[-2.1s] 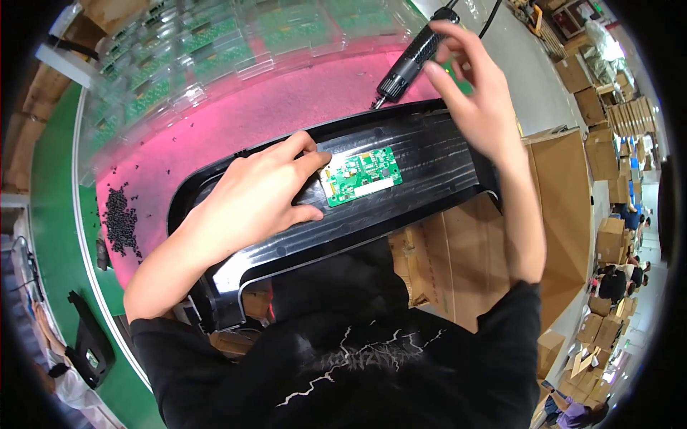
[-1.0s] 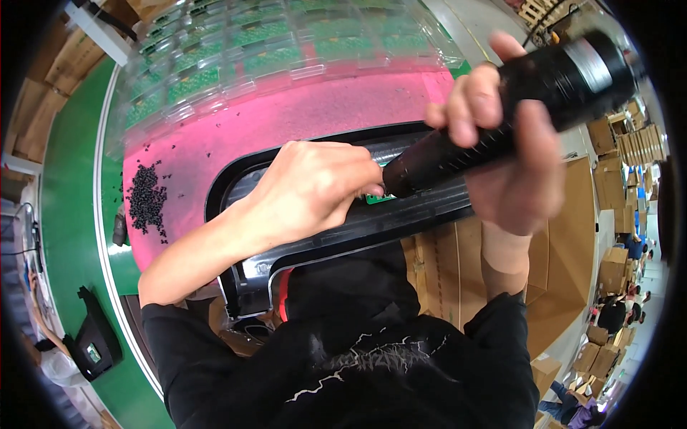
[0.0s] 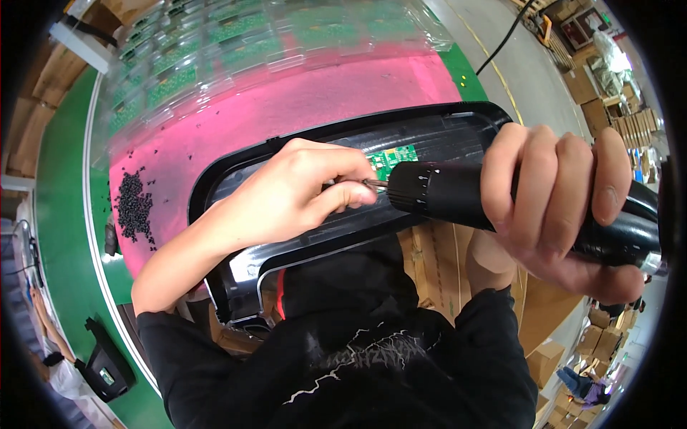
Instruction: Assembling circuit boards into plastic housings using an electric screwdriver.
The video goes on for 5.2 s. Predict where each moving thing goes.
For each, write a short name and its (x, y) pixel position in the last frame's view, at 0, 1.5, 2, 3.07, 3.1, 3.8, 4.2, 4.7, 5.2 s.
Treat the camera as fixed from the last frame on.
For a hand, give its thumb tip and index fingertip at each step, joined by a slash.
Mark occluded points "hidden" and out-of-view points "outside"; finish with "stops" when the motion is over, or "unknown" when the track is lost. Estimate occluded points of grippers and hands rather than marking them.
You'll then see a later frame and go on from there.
black electric screwdriver: (510, 202) (487, 114) (474, 151) (440, 99) (439, 97) (418, 102) (425, 155) (415, 175) (459, 169)
left hand: (364, 200)/(364, 187) (345, 201)/(333, 193) (365, 185)/(361, 168) (325, 122)/(305, 129) (329, 124)/(308, 133) (337, 149)/(331, 138) (336, 162)/(336, 147) (341, 179)/(343, 160) (351, 158)/(339, 150)
right hand: (601, 314)/(604, 206) (582, 130)/(501, 81) (628, 157)/(558, 78) (531, 91)/(421, 69) (522, 86)/(417, 70) (447, 96)/(381, 83) (632, 268)/(565, 112) (572, 337)/(553, 168) (559, 259)/(456, 140)

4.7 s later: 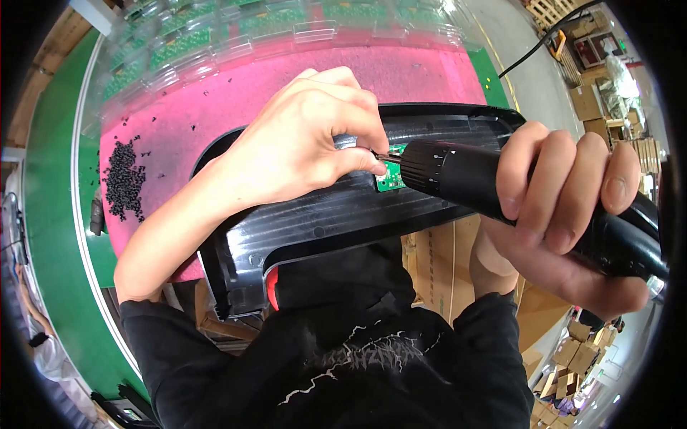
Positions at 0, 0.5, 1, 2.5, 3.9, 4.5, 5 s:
black electric screwdriver: (521, 193) (529, 186) (509, 186) (556, 153) (481, 66) stops
black plastic housing: (363, 193) (363, 193) (363, 193) (363, 193) (387, 176) (428, 231) (367, 219)
green circuit board: (395, 172) (395, 172) (395, 172) (395, 172) (393, 194) (454, 258) (364, 234)
left hand: (367, 169)/(373, 148) (383, 147)/(371, 138) (379, 140)/(367, 131) (332, 102)/(342, 69) (210, 179)/(214, 164) (242, 236)/(231, 210) (193, 260)/(202, 229)
right hand: (596, 349)/(612, 204) (596, 281)/(522, 154) (548, 304)/(465, 168) (595, 175)/(522, 123) (591, 173)/(588, 172) (526, 167)/(539, 141) (555, 73)/(538, 48)

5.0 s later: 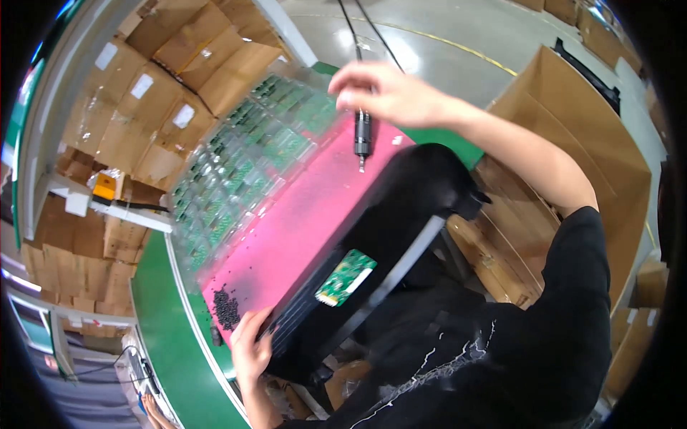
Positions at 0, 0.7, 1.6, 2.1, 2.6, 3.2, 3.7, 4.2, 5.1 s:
black plastic housing: (360, 268) hidden (187, 370) (185, 381) stops
green circuit board: (346, 278) hidden (188, 376) (187, 389) stops
black plastic housing: (537, 204) (537, 204) hidden hidden (555, 114) (390, 230) (333, 248) (335, 253) (341, 254)
left hand: (270, 332)/(267, 312) (219, 232)/(208, 232) (202, 364)/(189, 386) (187, 362)/(172, 363) (229, 219)/(225, 209) (276, 245)/(268, 214) (293, 245)/(283, 249) (282, 250)/(268, 251) (283, 251)/(269, 249)
right hand: (345, 96)/(338, 88) (550, 131)/(551, 131) (502, 203)/(498, 200) (544, 142)/(538, 145) (582, 97)/(574, 89) (487, 204)/(488, 199) (272, 139)/(260, 129) (253, 121)/(252, 106) (250, 117)/(235, 103)

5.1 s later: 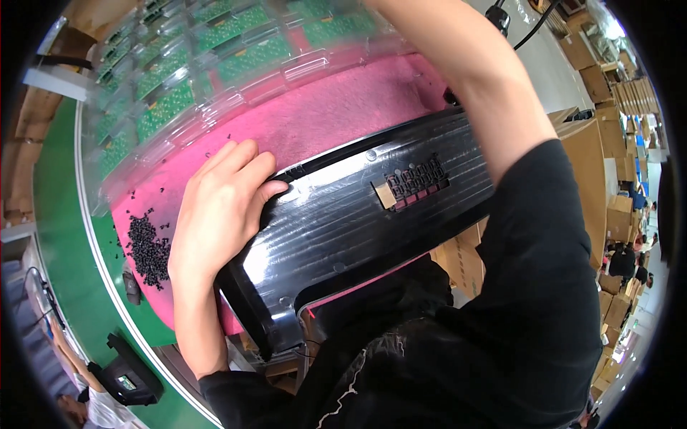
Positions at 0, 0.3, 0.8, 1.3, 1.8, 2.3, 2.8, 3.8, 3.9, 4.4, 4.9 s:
green circuit board: hidden hidden outside outside outside (407, 136) (409, 145) (396, 213) (397, 209) (390, 189) (390, 192)
left hand: (278, 185)/(255, 177) (270, 178)/(248, 172) (285, 186)/(265, 178) (283, 182)/(262, 174) (272, 196)/(250, 184) (322, 176)/(329, 83) (338, 199)/(332, 110) (356, 249)/(347, 202) (356, 250)/(350, 203) (347, 230)/(340, 186) (357, 221)/(339, 168)
right hand: outside outside outside outside outside (450, 80)/(385, 118) (465, 168)/(459, 85) (437, 215)/(427, 175) (437, 212)/(424, 170) (433, 196)/(420, 151) (438, 197)/(426, 131)

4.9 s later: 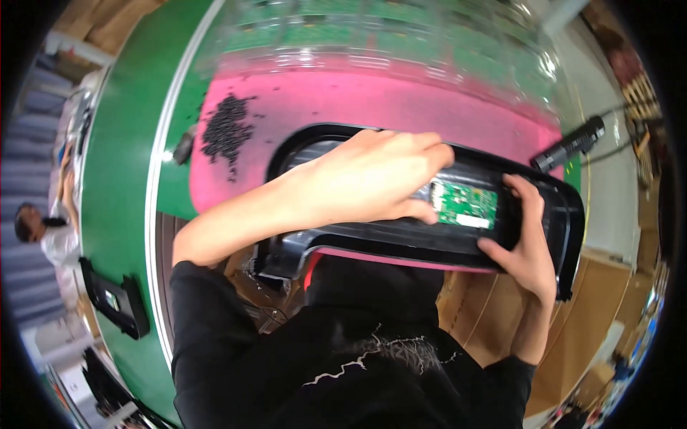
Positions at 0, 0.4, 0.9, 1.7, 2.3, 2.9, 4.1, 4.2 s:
black electric screwdriver: (567, 147) (566, 146) (602, 117) (606, 267) (584, 267) (567, 255) (564, 261) (564, 261)
left hand: (426, 211)/(437, 163) (236, 111)/(247, 87) (232, 102)/(235, 95) (469, 196)/(485, 182) (454, 196)/(492, 156) (435, 181)/(477, 156) (446, 198)/(466, 172) (448, 198)/(464, 172)
right hand: (488, 239)/(508, 180) (583, 151)/(590, 125) (593, 115)/(606, 97) unknown

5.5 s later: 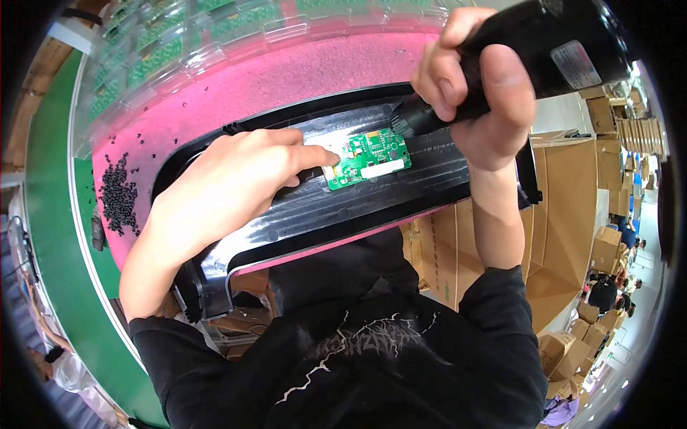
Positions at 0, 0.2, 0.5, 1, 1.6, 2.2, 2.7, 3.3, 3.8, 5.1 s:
black electric screwdriver: (510, 66) (510, 97) (510, 153) (467, 137) (460, 95) (403, 62) (408, 65) (399, 45) (409, 198) (444, 154)
left hand: (287, 179)/(327, 157) (301, 176)/(330, 151) (343, 169)/(365, 129) (316, 132)/(329, 113) (270, 76)/(271, 66) (287, 114)/(278, 98) (292, 120)/(290, 103) (297, 117)/(288, 103) (298, 130)/(290, 110) (312, 148)/(307, 127)
right hand: (490, 51)/(433, 41) (586, 101)/(504, 46) (658, 225)/(632, 136) (654, 267)/(593, 78) (576, 80)/(414, 28) (390, 71)/(333, 50) (364, 115)/(329, 62) (317, 96)/(319, 56) (441, 274)/(398, 125) (586, 257)/(481, 114)

